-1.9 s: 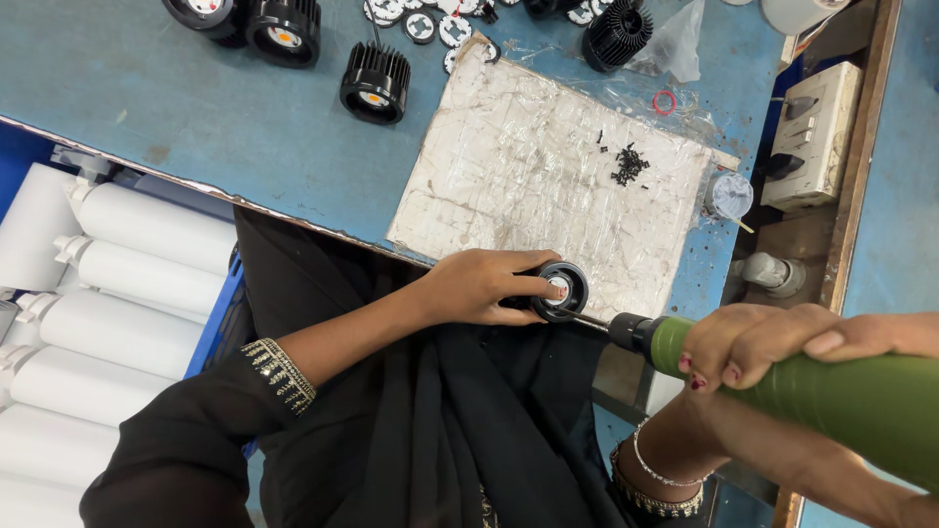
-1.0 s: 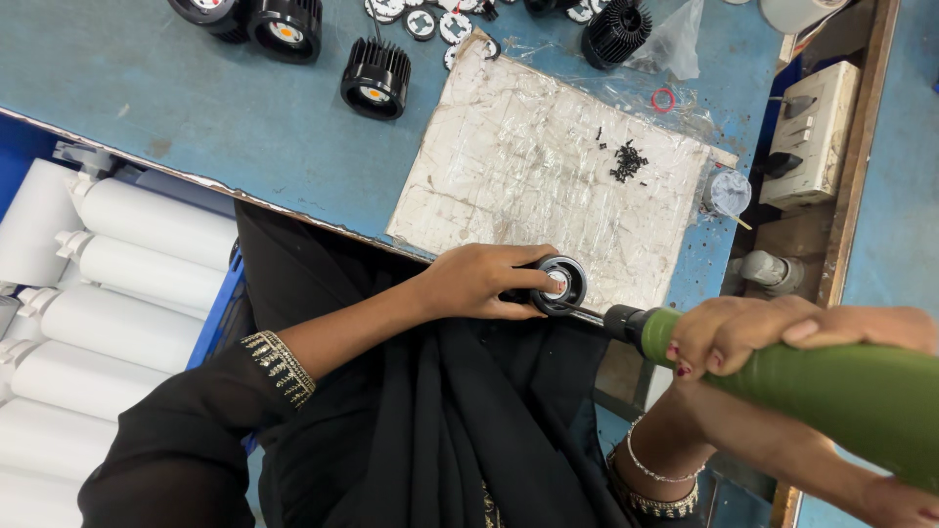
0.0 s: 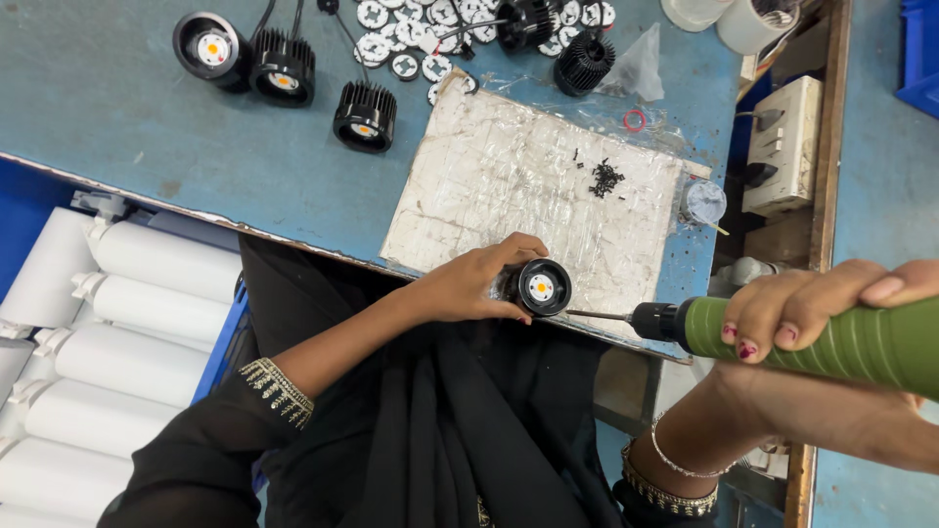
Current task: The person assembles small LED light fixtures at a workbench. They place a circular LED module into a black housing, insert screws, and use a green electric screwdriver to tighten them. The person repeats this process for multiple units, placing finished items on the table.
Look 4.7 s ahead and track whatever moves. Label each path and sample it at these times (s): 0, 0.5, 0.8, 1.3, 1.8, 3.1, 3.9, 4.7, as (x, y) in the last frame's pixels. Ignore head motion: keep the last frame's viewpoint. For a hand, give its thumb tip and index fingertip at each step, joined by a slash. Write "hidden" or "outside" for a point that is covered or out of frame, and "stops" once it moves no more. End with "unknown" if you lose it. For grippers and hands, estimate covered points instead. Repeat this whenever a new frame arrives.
green electric screwdriver: (807, 337) (799, 288) (805, 291) (780, 287) (774, 321) (806, 268) (785, 256) (776, 223)
left hand: (528, 326)/(545, 252) (532, 324)/(551, 279) (528, 326)/(546, 287) (539, 334)/(545, 293) (534, 334)/(548, 302) (541, 324)/(548, 290) (543, 320)/(550, 286) (545, 316)/(547, 281)
right hand: outside/(859, 309) outside/(801, 263) outside/(805, 267) outside/(764, 268) outside/(776, 287) outside/(786, 237) (931, 355)/(781, 226) (739, 195)/(767, 179)

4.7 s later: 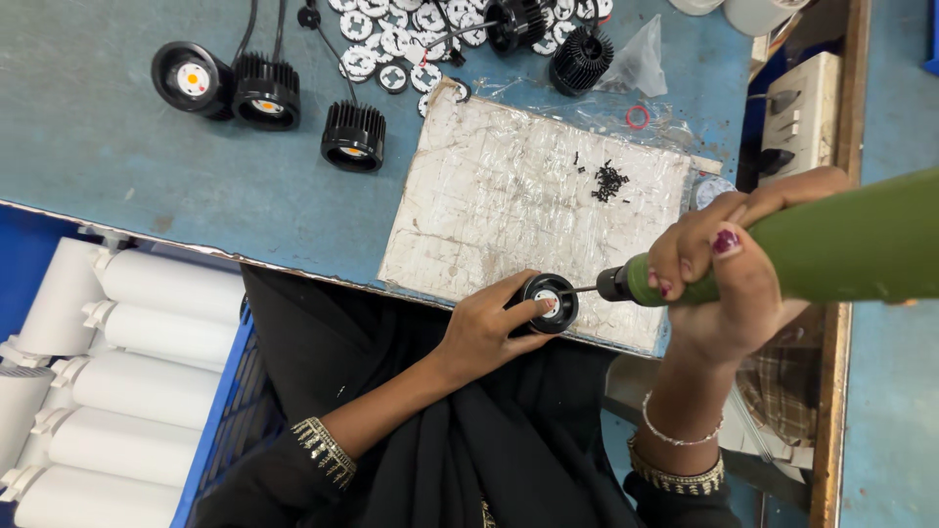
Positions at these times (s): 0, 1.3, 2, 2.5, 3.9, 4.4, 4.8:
green electric screwdriver: (778, 257) (773, 346) (726, 375) (769, 322) (818, 280) (776, 229) (768, 228)
right hand: (737, 226)/(767, 209) (759, 348)/(781, 328) (682, 372)/(722, 377) (744, 322)/(765, 301) outside/(890, 231) outside/(778, 205) (932, 280)/(771, 203)

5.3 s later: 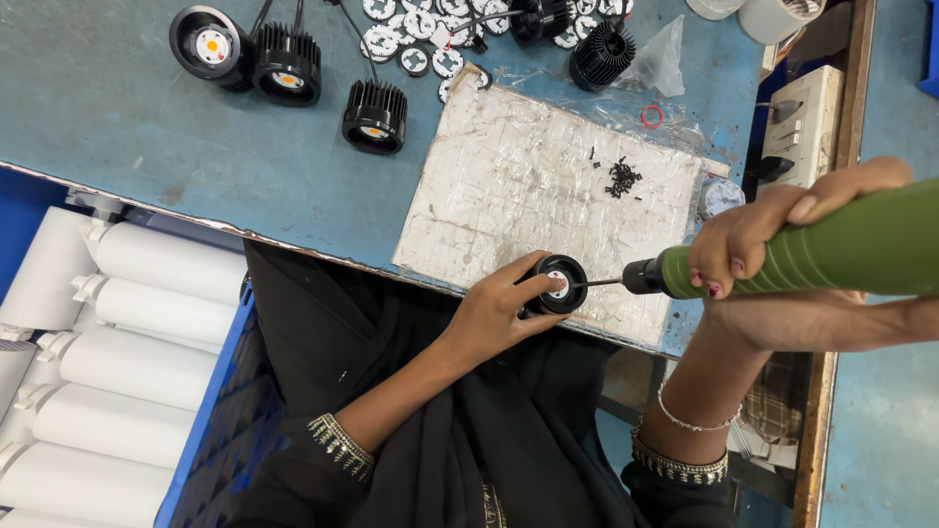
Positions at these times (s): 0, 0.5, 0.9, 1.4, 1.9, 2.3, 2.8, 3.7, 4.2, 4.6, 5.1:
green electric screwdriver: (800, 252) (802, 237) (779, 242) (829, 255) outside stops
black LED light fixture: (556, 285) (558, 278) (556, 272) (560, 273) (570, 331) (424, 277) hidden (339, 180) (333, 190) (341, 181) (341, 181)
black LED light fixture: (374, 117) (374, 117) (374, 117) (374, 117) (374, 117) (374, 117) (374, 117) (374, 117) (374, 117) (430, 124) (442, 125)
left hand: (560, 319)/(555, 282) (560, 314)/(554, 280) (555, 314)/(553, 280) (554, 308)/(549, 271) (557, 321)/(542, 255) (385, 198)/(402, 177) outside (363, 130)/(291, 73) (340, 161)/(319, 100) (451, 118)/(421, 72) (458, 127)/(431, 63)
right hand: outside/(806, 217) outside/(803, 205) (878, 295)/(769, 232) (935, 341)/(790, 240) outside (553, 297)/(571, 267) (537, 276)/(538, 266) (535, 272)/(535, 266) (536, 273)/(537, 266) (539, 275)/(541, 267) (606, 131)/(641, 103)

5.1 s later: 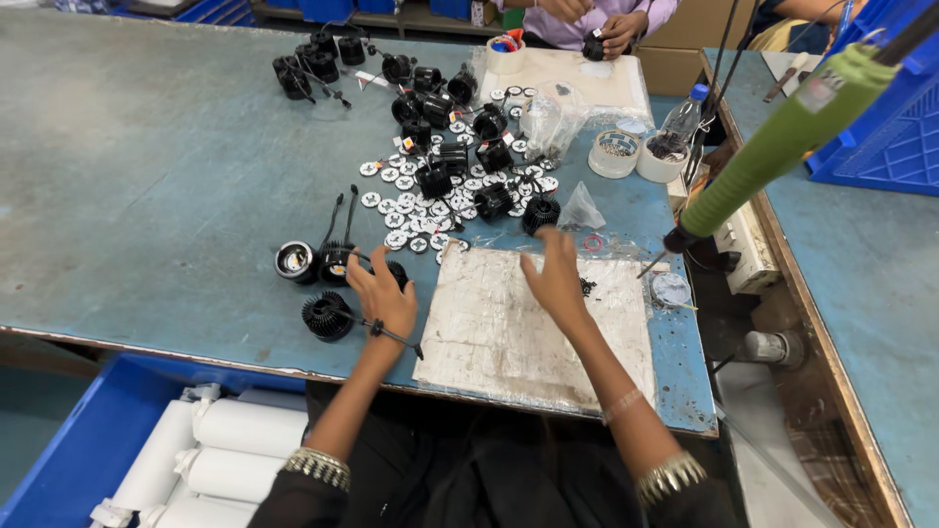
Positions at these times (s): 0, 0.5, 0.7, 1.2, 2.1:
black finned housing with wires: (541, 216) (534, 205) (519, 221) (511, 299) (546, 363)
left hand: (416, 284)/(385, 250) (441, 323)/(430, 301) (458, 329)/(451, 307) (543, 330)/(491, 266) (576, 385)/(541, 317)
right hand: (523, 261)/(538, 238) (523, 204)/(544, 192) (539, 207)/(526, 211) (547, 275)/(520, 276) (561, 346)/(547, 326)

